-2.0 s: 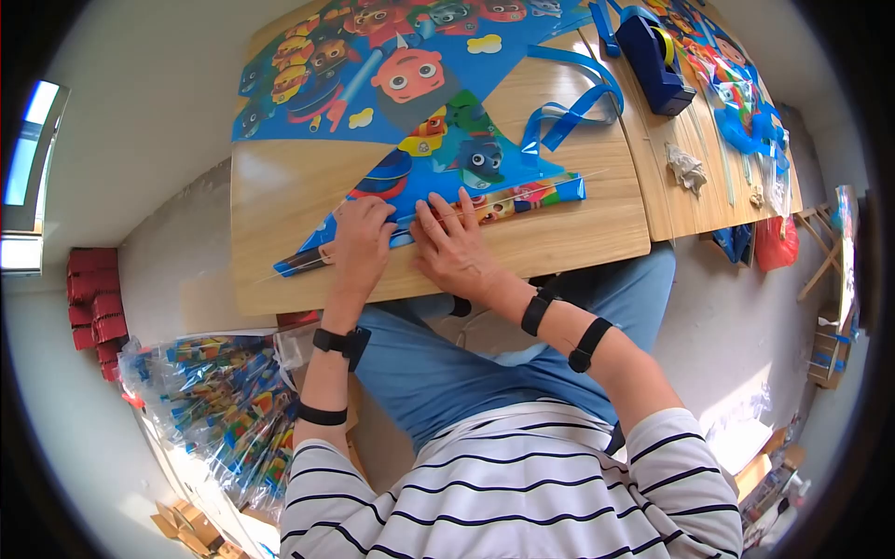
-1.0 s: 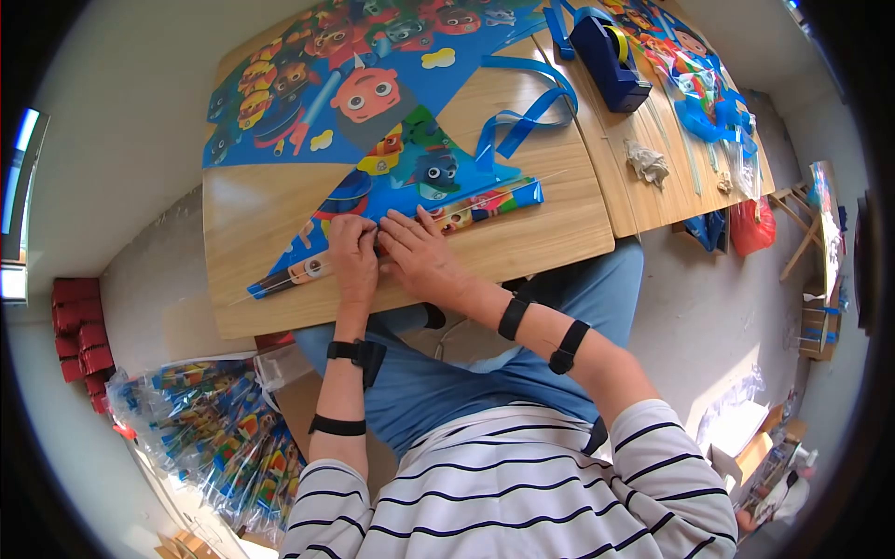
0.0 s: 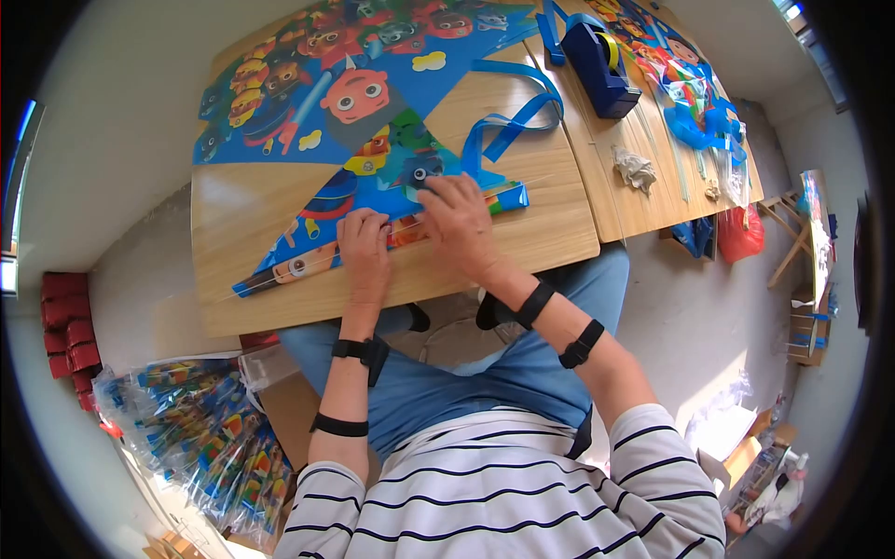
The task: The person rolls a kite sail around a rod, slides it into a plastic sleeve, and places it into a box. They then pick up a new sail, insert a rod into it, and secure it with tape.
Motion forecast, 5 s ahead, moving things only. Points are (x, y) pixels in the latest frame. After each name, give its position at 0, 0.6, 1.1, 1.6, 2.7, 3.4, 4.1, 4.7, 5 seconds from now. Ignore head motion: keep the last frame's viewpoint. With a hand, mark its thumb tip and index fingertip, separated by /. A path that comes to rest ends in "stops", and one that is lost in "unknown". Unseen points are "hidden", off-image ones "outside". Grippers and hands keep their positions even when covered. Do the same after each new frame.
blue cartoon kite with rod and ribbon tails: (387, 212) (387, 212) (389, 211) (389, 211) (373, 216) (365, 221) (377, 214) stops
right hand: (422, 218)/(422, 193) (486, 170)/(491, 168) (491, 166)/(493, 166) (492, 166)/(496, 169) (588, 116)/(597, 121) (358, 155)/(340, 132) (457, 164)/(454, 155) (407, 209)/(407, 197) (399, 221)/(399, 197)

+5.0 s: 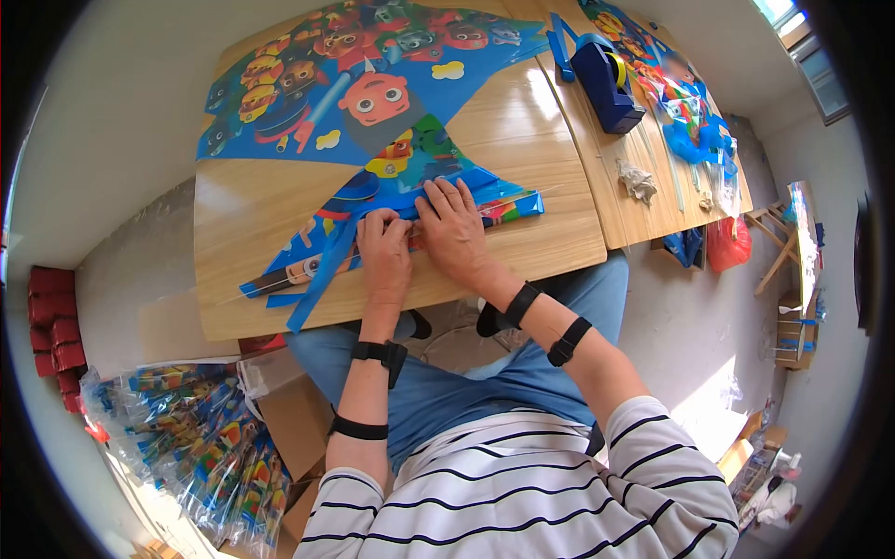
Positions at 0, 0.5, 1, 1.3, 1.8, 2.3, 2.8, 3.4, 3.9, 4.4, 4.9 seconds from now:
left hand: (406, 230)/(408, 225) (405, 230)/(407, 226) (354, 191)/(351, 196) (379, 198)/(362, 210) (372, 211)/(363, 209) (374, 211)/(367, 210) (366, 217)/(355, 221) (260, 262)/(250, 264) (294, 238)/(285, 245) (406, 201)/(391, 209) (407, 237)/(402, 206)
right hand: (422, 224)/(423, 200) (414, 245)/(419, 200) stops

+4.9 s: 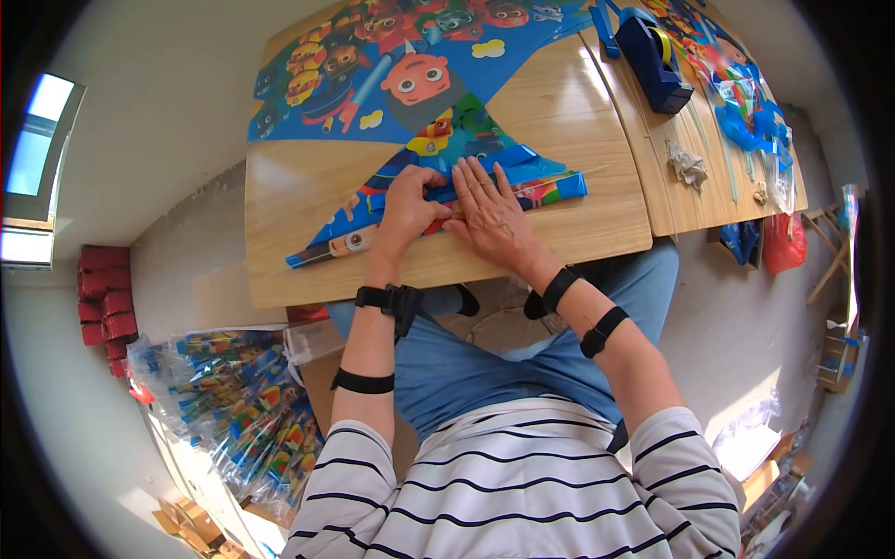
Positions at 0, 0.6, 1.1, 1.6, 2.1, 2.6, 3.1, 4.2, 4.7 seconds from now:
blue cartoon kite with rod and ribbon tails: (438, 197) (438, 195) (436, 197) (430, 203) (423, 204) (424, 201) (425, 187) stops
left hand: (446, 213)/(441, 184) (446, 211)/(441, 187) (446, 211)/(444, 189) (438, 213)/(436, 197) (391, 223)/(389, 214) (398, 236)/(393, 220) (380, 217)/(381, 209) (380, 204)/(379, 195) (374, 198)/(370, 191)

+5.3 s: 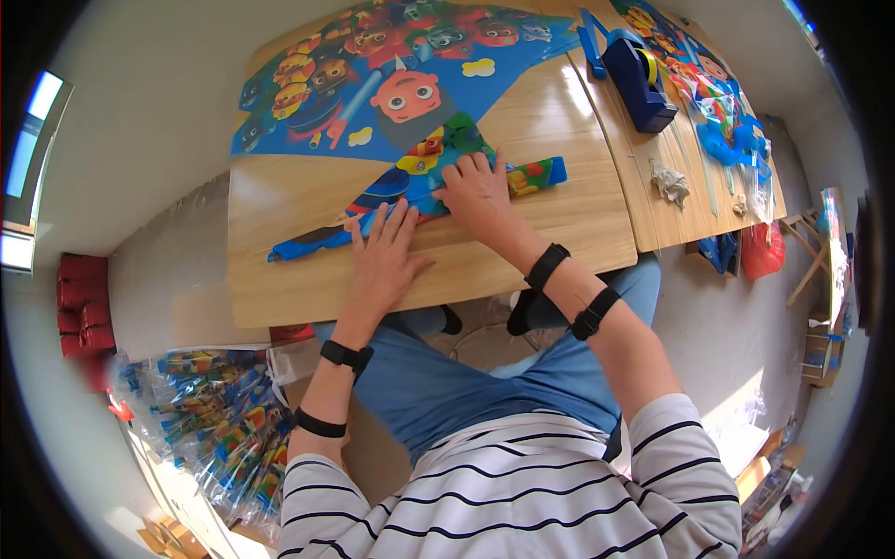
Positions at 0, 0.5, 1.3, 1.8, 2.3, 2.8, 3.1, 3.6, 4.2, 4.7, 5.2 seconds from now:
blue cartoon kite with rod and ribbon tails: (418, 193) (399, 206) (414, 197) (419, 216) (418, 216) (405, 215) (400, 218) (418, 215) (425, 211) (421, 210) (417, 218)
left hand: (426, 261)/(413, 210) (382, 266)/(365, 215) (364, 235)/(368, 219) (355, 247)/(355, 235) (388, 250)/(383, 215) (435, 267)/(424, 216) (375, 266)/(359, 217) (400, 259)/(391, 223) (394, 234)/(391, 212) (382, 228)/(389, 213) (372, 229)/(378, 216)
right hand: (441, 198)/(451, 180) (434, 243)/(436, 191) (449, 223)/(441, 194) (478, 215)/(488, 208) (471, 202)/(489, 197) (445, 243)/(445, 194) (447, 246)/(448, 196) (445, 248)/(452, 196) (508, 208)/(504, 180) (488, 211)/(484, 197) (486, 204)/(497, 186)

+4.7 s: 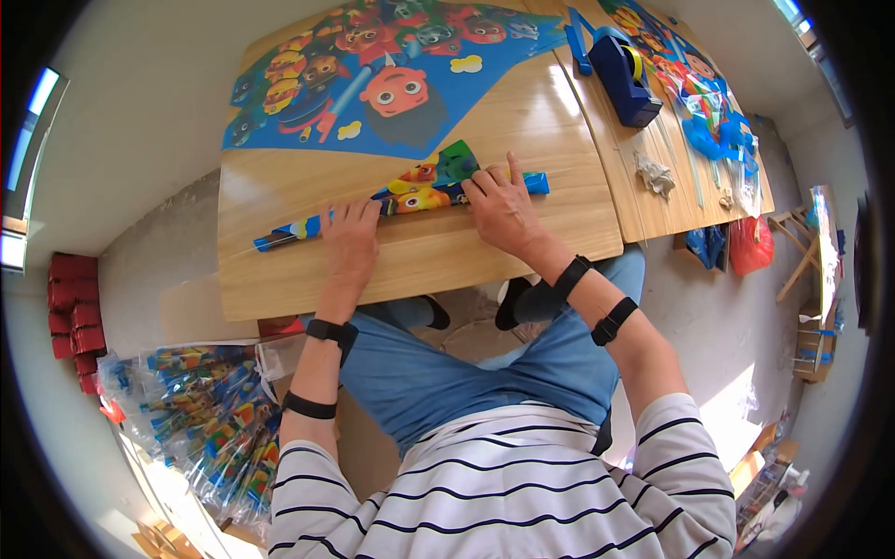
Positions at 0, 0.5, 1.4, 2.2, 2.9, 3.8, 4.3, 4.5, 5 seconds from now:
left hand: (370, 219)/(377, 204) (360, 220)/(366, 207) (422, 246)/(419, 197) (445, 247)/(441, 197) unknown
right hand: (474, 202)/(470, 188) (472, 195)/(483, 178) (444, 243)/(456, 187) (500, 215)/(507, 166) (484, 231)/(486, 174) (462, 235)/(465, 189) (463, 235)/(466, 192) (461, 235)/(466, 192) (467, 214)/(468, 192)

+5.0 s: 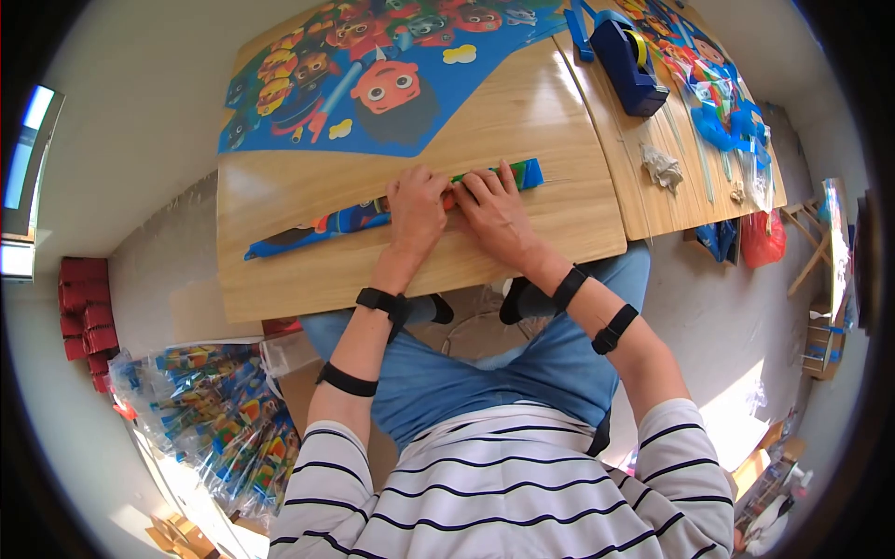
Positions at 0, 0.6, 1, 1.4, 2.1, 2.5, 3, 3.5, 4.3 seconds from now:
blue cartoon kite with rod and ribbon tails: (397, 205) (382, 207) (338, 227) (311, 237) (308, 201) (304, 197) (311, 191) (317, 195) (364, 155)
left hand: (446, 193)/(448, 189) (422, 216)/(424, 202) (389, 255)/(386, 251) (350, 274)/(346, 260) (374, 317)/(362, 309) (359, 326)/(354, 321) (358, 325)/(354, 321) (358, 324)/(359, 312) (267, 358)/(261, 358)
right hand: (460, 213)/(461, 190) (456, 198)/(459, 195) (419, 252)/(416, 258) (364, 284)/(361, 276) (320, 231)/(321, 224) (315, 221)/(316, 213) (321, 215)/(326, 209) (329, 211)/(331, 205) (385, 201)/(388, 198)

